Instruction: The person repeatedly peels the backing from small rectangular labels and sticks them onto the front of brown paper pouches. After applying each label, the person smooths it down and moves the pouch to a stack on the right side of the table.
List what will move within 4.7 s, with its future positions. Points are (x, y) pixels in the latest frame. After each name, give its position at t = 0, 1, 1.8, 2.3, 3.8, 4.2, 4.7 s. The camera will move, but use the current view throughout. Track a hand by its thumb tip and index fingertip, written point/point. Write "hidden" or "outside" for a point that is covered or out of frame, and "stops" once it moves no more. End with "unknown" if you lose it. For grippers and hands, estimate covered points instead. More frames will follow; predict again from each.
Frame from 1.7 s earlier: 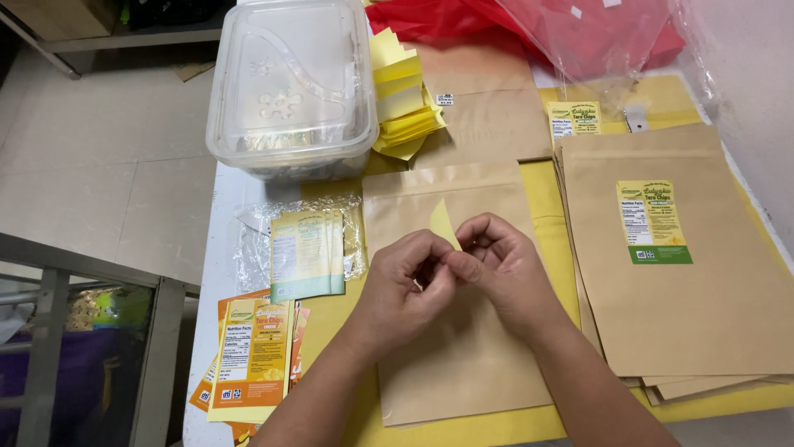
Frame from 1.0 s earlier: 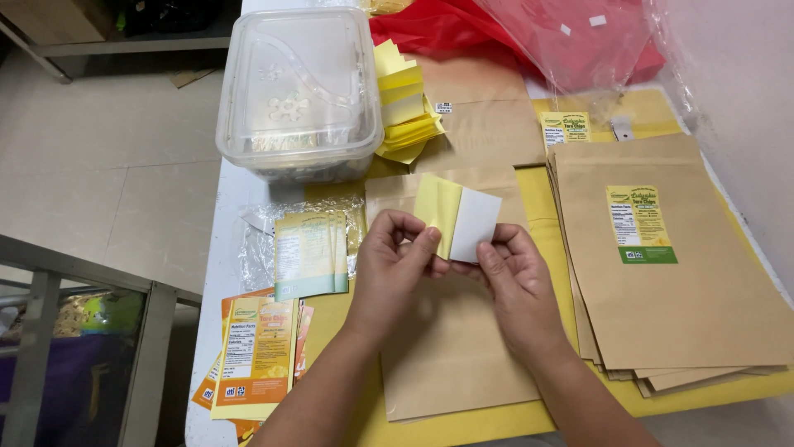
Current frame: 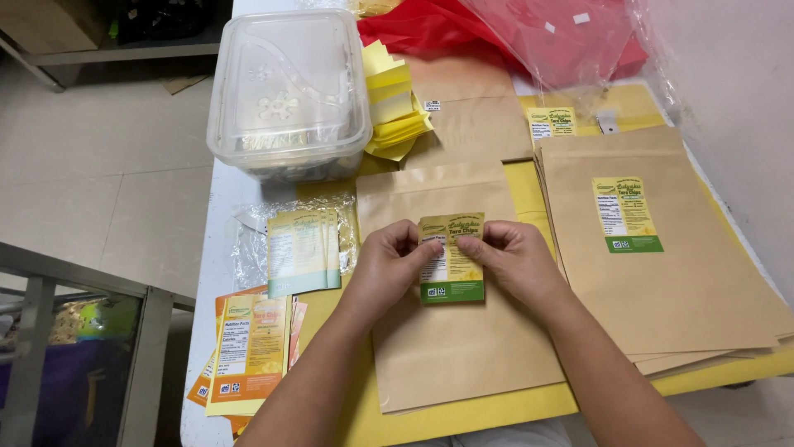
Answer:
yellow and green label: (452, 258) (447, 250) (445, 250) (443, 232) (448, 258) stops
yellow backing paper: hidden hidden hidden (449, 247) (406, 86) hidden hidden
left hand: (446, 249)/(437, 256) (421, 243)/(421, 236) (405, 262)/(405, 239) (414, 274)/(423, 261) (381, 83)/(400, 56) (310, 243)/(308, 235) (377, 267)/(360, 239)
right hand: (445, 239)/(451, 254) (458, 239)/(458, 233) (467, 238)/(464, 216) (436, 199)/(423, 211) (474, 271)/(512, 222) (478, 271)/(515, 222) (477, 273)/(520, 224)

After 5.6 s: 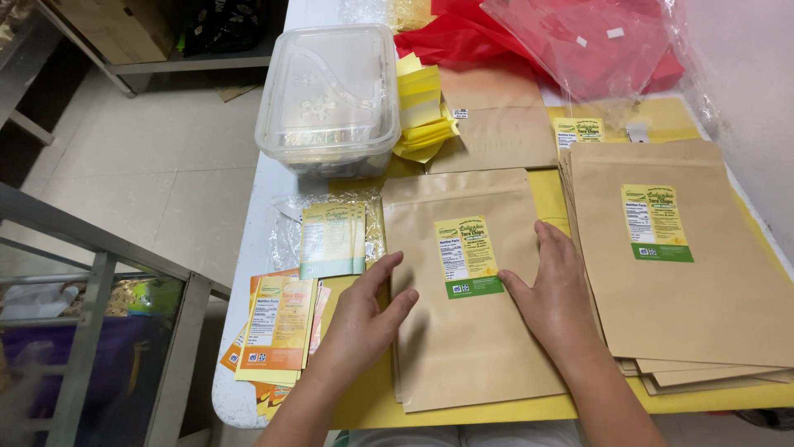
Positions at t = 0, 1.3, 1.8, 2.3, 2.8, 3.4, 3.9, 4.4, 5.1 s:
yellow and green label: (469, 257) (668, 232) stops
brown paper pouch: (474, 287) (677, 263) stops
yellow and green label: (328, 242) (319, 235) (485, 254) (485, 276) (487, 274) (485, 274) (485, 274) (486, 275) (493, 280)
left hand: (411, 293)/(399, 256) (313, 236)/(299, 227) (479, 248)/(475, 249) (448, 243)/(453, 245) (451, 247)/(453, 249) (452, 244)/(451, 248) (445, 244)/(448, 245) (450, 246)/(453, 250) (450, 254)/(454, 259)
right hand: (505, 273)/(541, 224) (717, 220)/(734, 181) (465, 212)/(475, 197) (451, 244)/(457, 236) (459, 249)/(462, 239) (461, 246)/(461, 237) (460, 241)/(459, 238) (463, 249)/(461, 239) (464, 265)/(463, 253)

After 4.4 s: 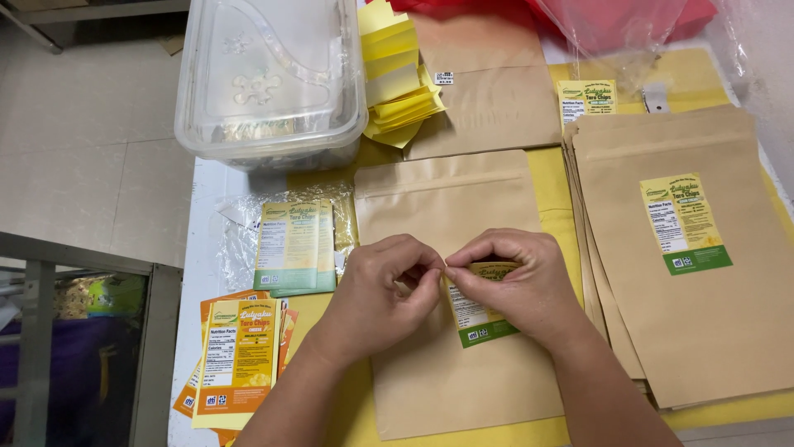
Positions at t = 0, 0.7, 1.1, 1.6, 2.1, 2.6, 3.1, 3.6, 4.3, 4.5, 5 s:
yellow and green label: (481, 303) (490, 309) (491, 311) (492, 313) (491, 313) (489, 310) (446, 246) (452, 236) (464, 221) (446, 242) (450, 273)
yellow backing paper: hidden hidden hidden hidden hidden hidden (434, 233) (435, 215) (431, 203) hidden hidden
left hand: (437, 273)/(440, 277) (436, 286)/(442, 291) (438, 287)/(446, 292) (442, 288)/(446, 291) (442, 293)/(448, 296) (440, 287)/(443, 292) (452, 285)/(445, 287) (434, 246)/(430, 257) (425, 240)/(435, 226) (424, 239)/(433, 227) (437, 260)/(430, 259)
right hand: (452, 274)/(449, 264) (454, 292)/(453, 279) (455, 298)/(454, 281) (454, 296)/(454, 279) (455, 297)/(457, 281) (452, 295)/(454, 278) (446, 280)/(454, 234) (457, 249)/(457, 233) (473, 229)/(443, 208) (456, 263)/(490, 175) (444, 260)/(460, 252)

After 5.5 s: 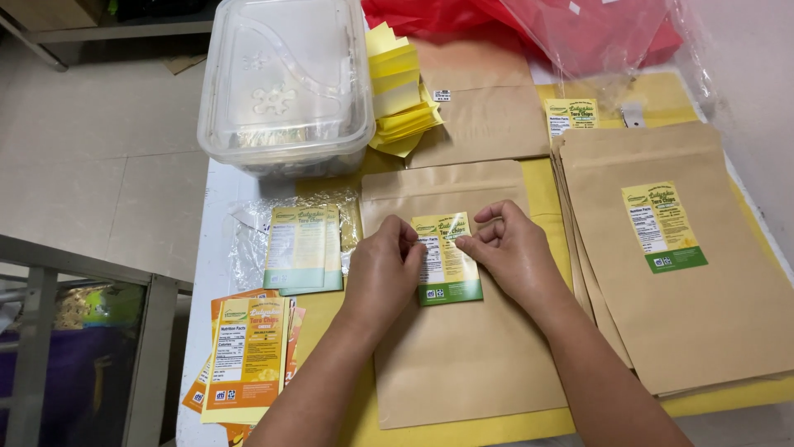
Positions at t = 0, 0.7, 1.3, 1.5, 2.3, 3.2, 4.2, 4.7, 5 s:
yellow and green label: (445, 258) (449, 259) (448, 259) (451, 261) (449, 263) (449, 263) (573, 203) (631, 223) (631, 223)
yellow backing paper: hidden hidden hidden (431, 304) (501, 430) (424, 81) hidden hidden hidden
brown paper pouch: (458, 291) (458, 291) (458, 291) (458, 291) (458, 291) (458, 291) (588, 232) (659, 251) (659, 251)
yellow and green label: (296, 248) (296, 248) (296, 248) (296, 248) (296, 248) hidden (277, 251) (425, 262) (481, 273)
left hand: (419, 249)/(412, 242) (421, 248)/(423, 239) (396, 277)/(401, 266) (391, 317)/(402, 313) (456, 414)/(446, 418) (393, 74)/(416, 48) (294, 253)/(254, 197) (391, 224)/(387, 240) (441, 237)/(448, 235)
right hand: (460, 243)/(479, 222) (462, 247)/(462, 238) (470, 240)/(468, 222) (443, 212)/(424, 213) (422, 244)/(423, 224) (496, 270)/(532, 224) (674, 215)/(701, 186) (556, 219)/(559, 181) (450, 238)/(459, 223)

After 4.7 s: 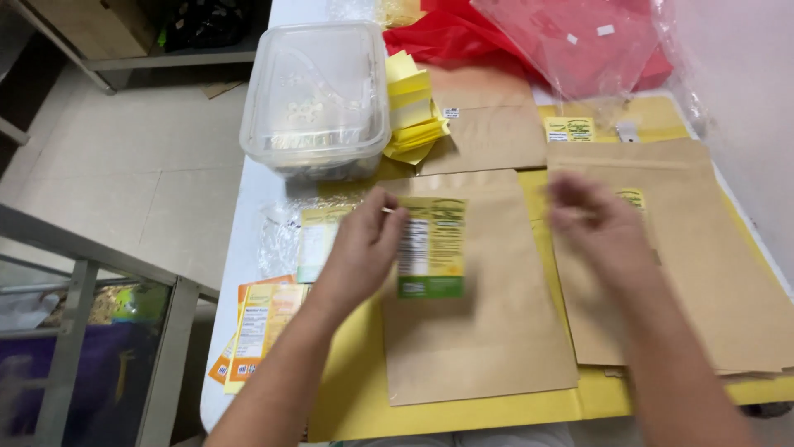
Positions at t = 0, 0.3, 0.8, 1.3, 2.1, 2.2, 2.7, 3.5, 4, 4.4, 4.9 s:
yellow and green label: (432, 247) (483, 259) (483, 270) (484, 267) (484, 267) (483, 266) (484, 267) (486, 272) (463, 226) (448, 219) (461, 210)
yellow backing paper: hidden hidden hidden hidden hidden hidden hidden hidden hidden (441, 209) (432, 195)
left hand: (403, 210)/(398, 225) (447, 225)/(453, 224) (445, 243)/(449, 244) (448, 247)/(451, 248) (448, 243)/(447, 246) (447, 243)/(447, 246) (446, 248)/(449, 251) (443, 254)/(447, 258) (435, 237)/(440, 241) (443, 239)/(440, 247) (431, 215)/(424, 227)
right hand: (550, 212)/(554, 181) (454, 224)/(463, 214) (453, 245)/(461, 237) (455, 246)/(462, 236) (458, 245)/(461, 239) (457, 245)/(460, 241) (458, 250)/(461, 242) (457, 261)/(460, 249) (453, 234)/(494, 209) (456, 238)/(460, 233) (466, 227)/(465, 223)

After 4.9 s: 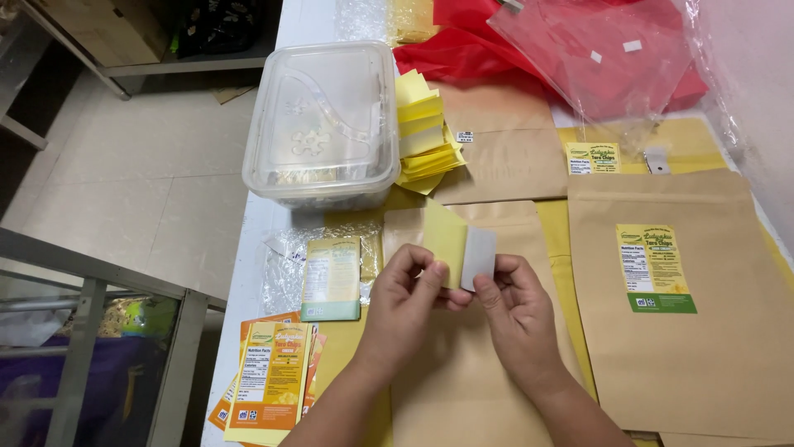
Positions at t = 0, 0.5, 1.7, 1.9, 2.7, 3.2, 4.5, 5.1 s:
yellow and green label: (475, 258) (480, 250) (465, 297) (466, 296) (473, 297) (470, 297) (474, 302) (474, 302)
yellow backing paper: (444, 242) (441, 233) hidden hidden hidden hidden outside (422, 40)
left hand: (442, 265)/(435, 275) (460, 279)/(460, 259) (445, 284)/(443, 271) (442, 285)/(426, 268) (450, 288)/(443, 282) (450, 288)/(450, 266) outside (392, 83)/(415, 75)
right hand: (481, 279)/(479, 271) (477, 274)/(461, 250) (466, 287)/(467, 282) (475, 291)/(491, 257) (486, 290)/(488, 282) (489, 289)/(472, 269) (451, 275)/(443, 268) (478, 314)/(487, 262)

